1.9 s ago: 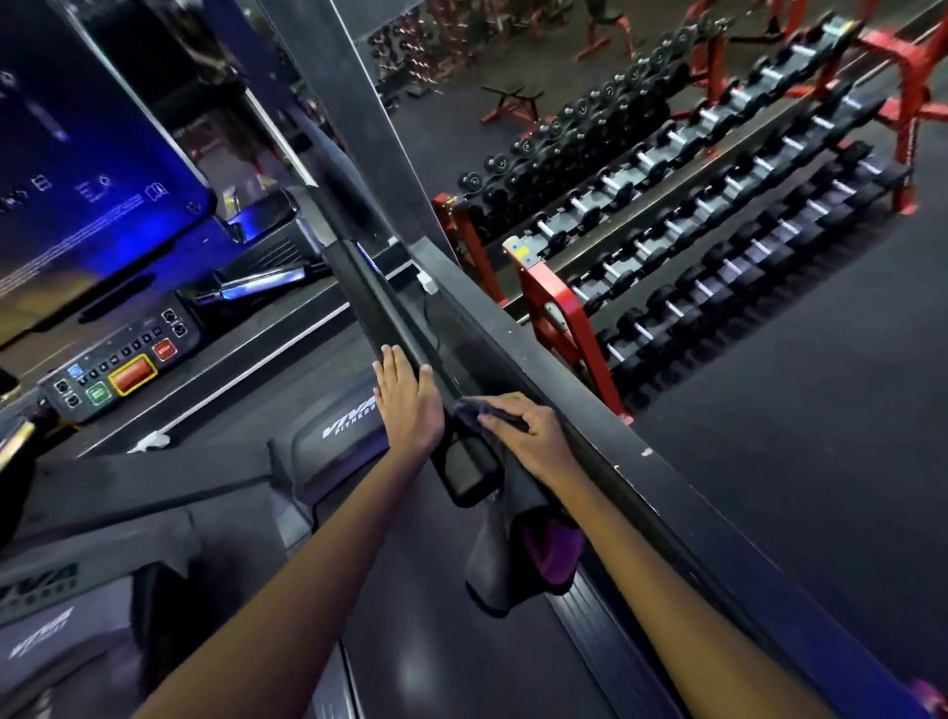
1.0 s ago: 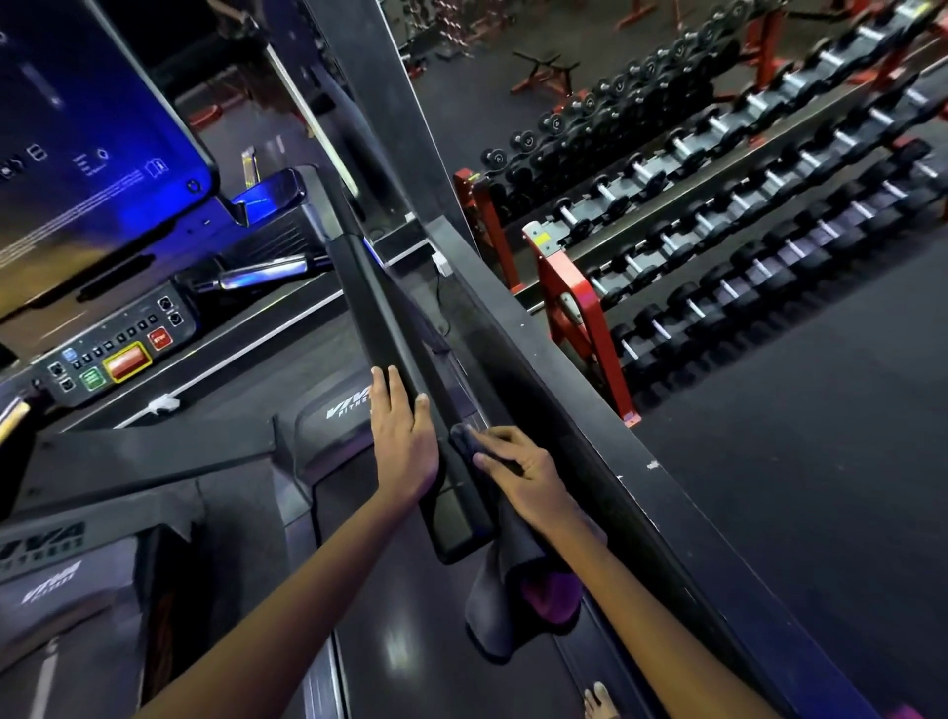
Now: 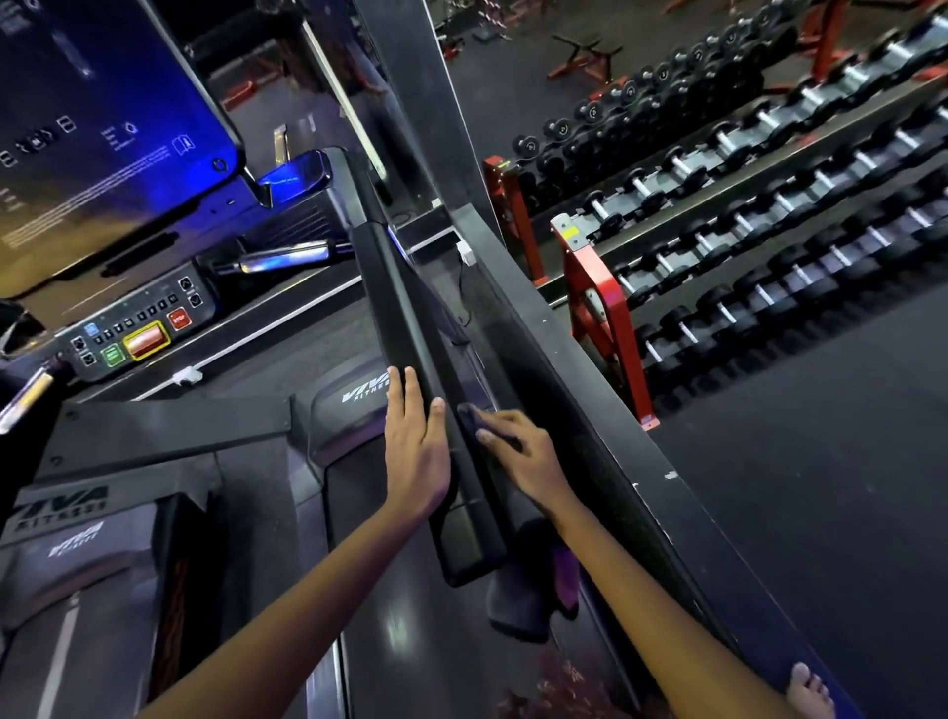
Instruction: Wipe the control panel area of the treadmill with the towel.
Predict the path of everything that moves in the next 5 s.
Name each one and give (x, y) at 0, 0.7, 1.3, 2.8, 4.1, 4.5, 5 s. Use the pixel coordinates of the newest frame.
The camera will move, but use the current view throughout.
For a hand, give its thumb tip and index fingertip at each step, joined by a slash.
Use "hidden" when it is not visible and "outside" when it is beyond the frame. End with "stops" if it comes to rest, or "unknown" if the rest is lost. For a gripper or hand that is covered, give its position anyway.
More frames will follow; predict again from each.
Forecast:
gray and pink towel: (530, 549) (536, 548) (522, 482) (489, 416) (470, 369) (454, 330) (438, 297)
left hand: (432, 397)/(405, 362) (424, 394)/(417, 369) (426, 377)/(393, 344) (465, 382)/(401, 338) (436, 296)/(375, 276) (434, 290)/(375, 279) (434, 286)/(377, 278)
right hand: (477, 434)/(473, 404) (478, 433)/(476, 409) (457, 386)/(455, 367) (443, 342)/(446, 322) (430, 303)/(432, 290) (419, 278)/(421, 267) (399, 251)/(399, 239)

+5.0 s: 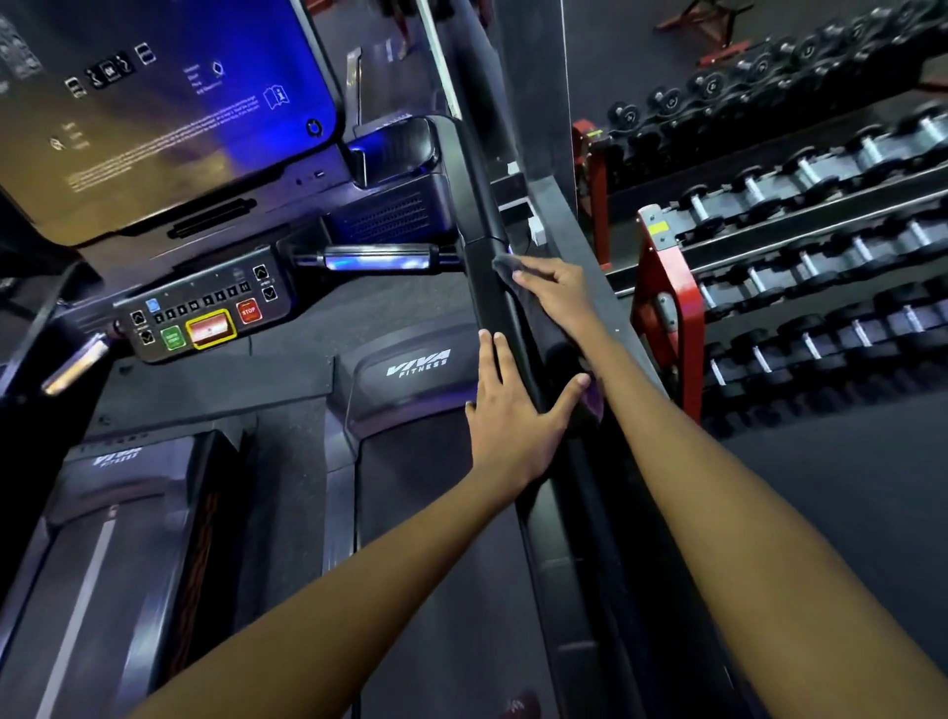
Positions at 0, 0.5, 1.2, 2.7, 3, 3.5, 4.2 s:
gray and pink towel: (555, 344) (590, 391) (611, 446) outside outside outside outside
left hand: (590, 374)/(498, 327) (570, 385)/(487, 351) (623, 580)/(520, 490) outside/(530, 626) outside/(576, 640) outside/(578, 625) outside/(599, 710)
right hand: (519, 280)/(520, 263) (524, 323)/(513, 300) (522, 397)/(501, 377) (619, 706)/(594, 660) outside outside outside

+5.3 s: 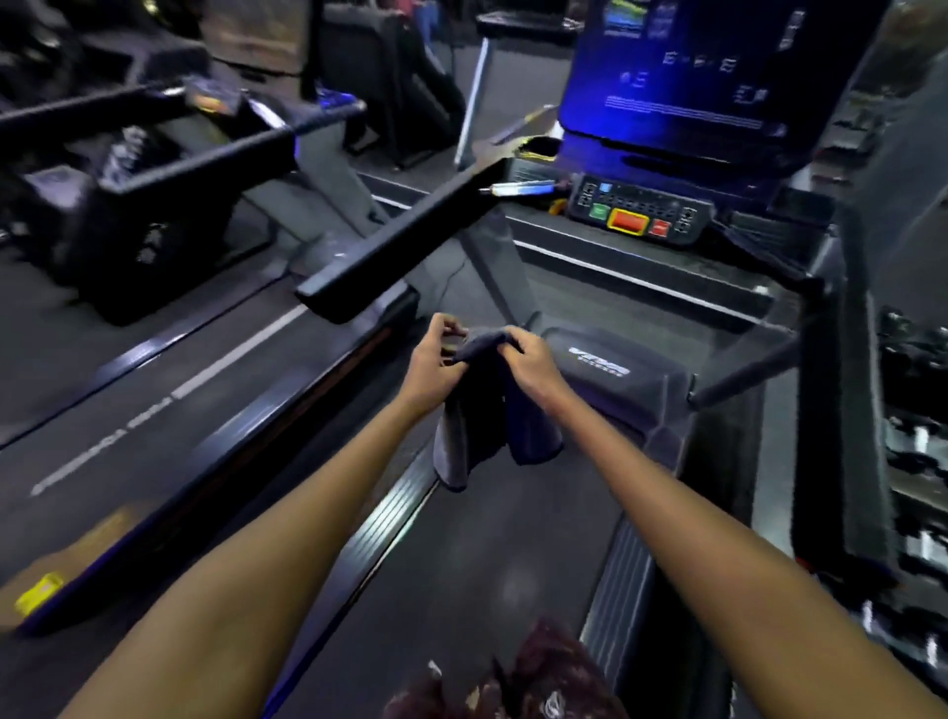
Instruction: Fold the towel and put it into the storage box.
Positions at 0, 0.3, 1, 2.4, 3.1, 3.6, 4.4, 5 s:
gray and pink towel: (492, 403) (403, 405) (196, 701) hidden hidden hidden outside hidden
left hand: (470, 362)/(463, 339) (378, 351)/(353, 335) (121, 639)/(107, 637) unknown
right hand: (502, 349)/(490, 347) (383, 335)/(394, 345) (57, 617)/(87, 555) unknown

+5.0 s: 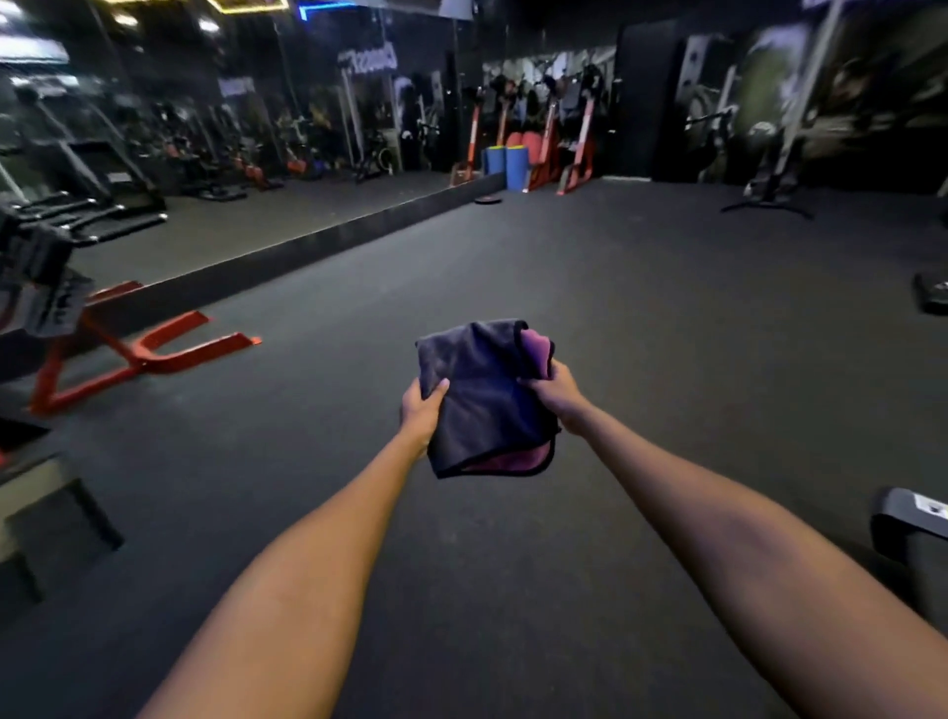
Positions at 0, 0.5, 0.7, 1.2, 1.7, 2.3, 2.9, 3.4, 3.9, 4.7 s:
gray and pink towel: (487, 399) (565, 296) (596, 264) (650, 236) (692, 208) (764, 181) (857, 171) outside outside outside
left hand: (447, 383)/(442, 377) (537, 280)/(535, 279) (571, 251)/(568, 250) (630, 224)/(630, 223) (674, 195)/(675, 195) (748, 169)/(750, 168) (845, 159)/(849, 159) (940, 165)/(947, 166) outside outside
right hand: (519, 385)/(522, 368) (590, 286)/(595, 276) (620, 254)/(626, 247) (669, 227)/(677, 222) (709, 200)/(717, 197) (781, 174)/(789, 171) (875, 165)/(888, 163) outside outside outside

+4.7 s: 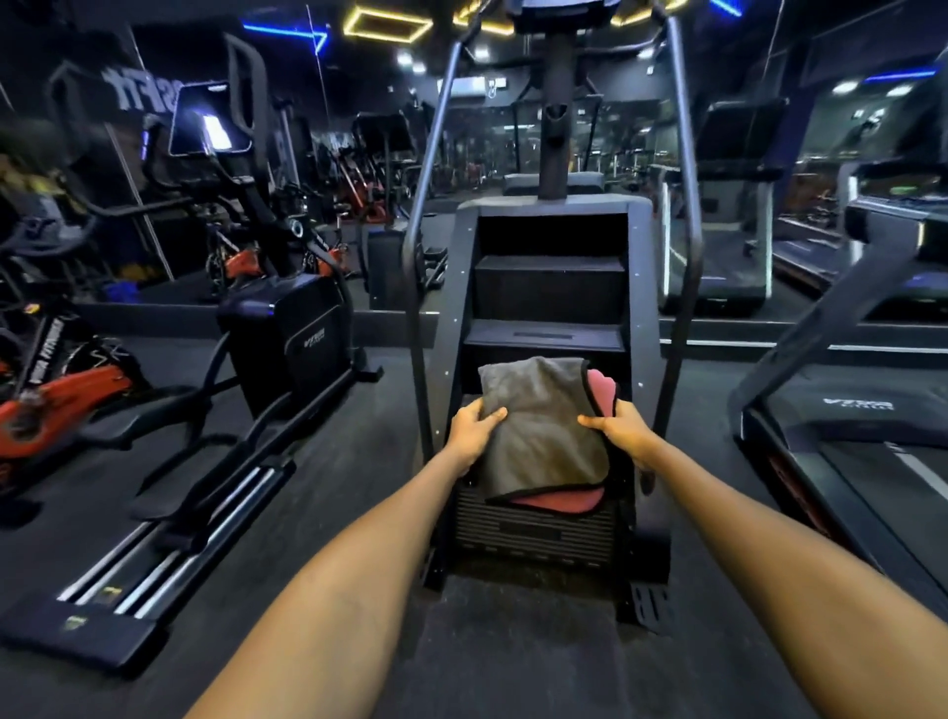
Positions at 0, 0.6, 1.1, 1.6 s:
gray and pink towel: (544, 434) (530, 358) (527, 351) (529, 368)
left hand: (504, 413)/(502, 403) (503, 344)/(504, 341) (508, 336)/(510, 335) (510, 358)/(509, 361)
right hand: (576, 420)/(583, 406) (553, 351)/(557, 347) (546, 345)/(551, 343) (545, 365)/(549, 364)

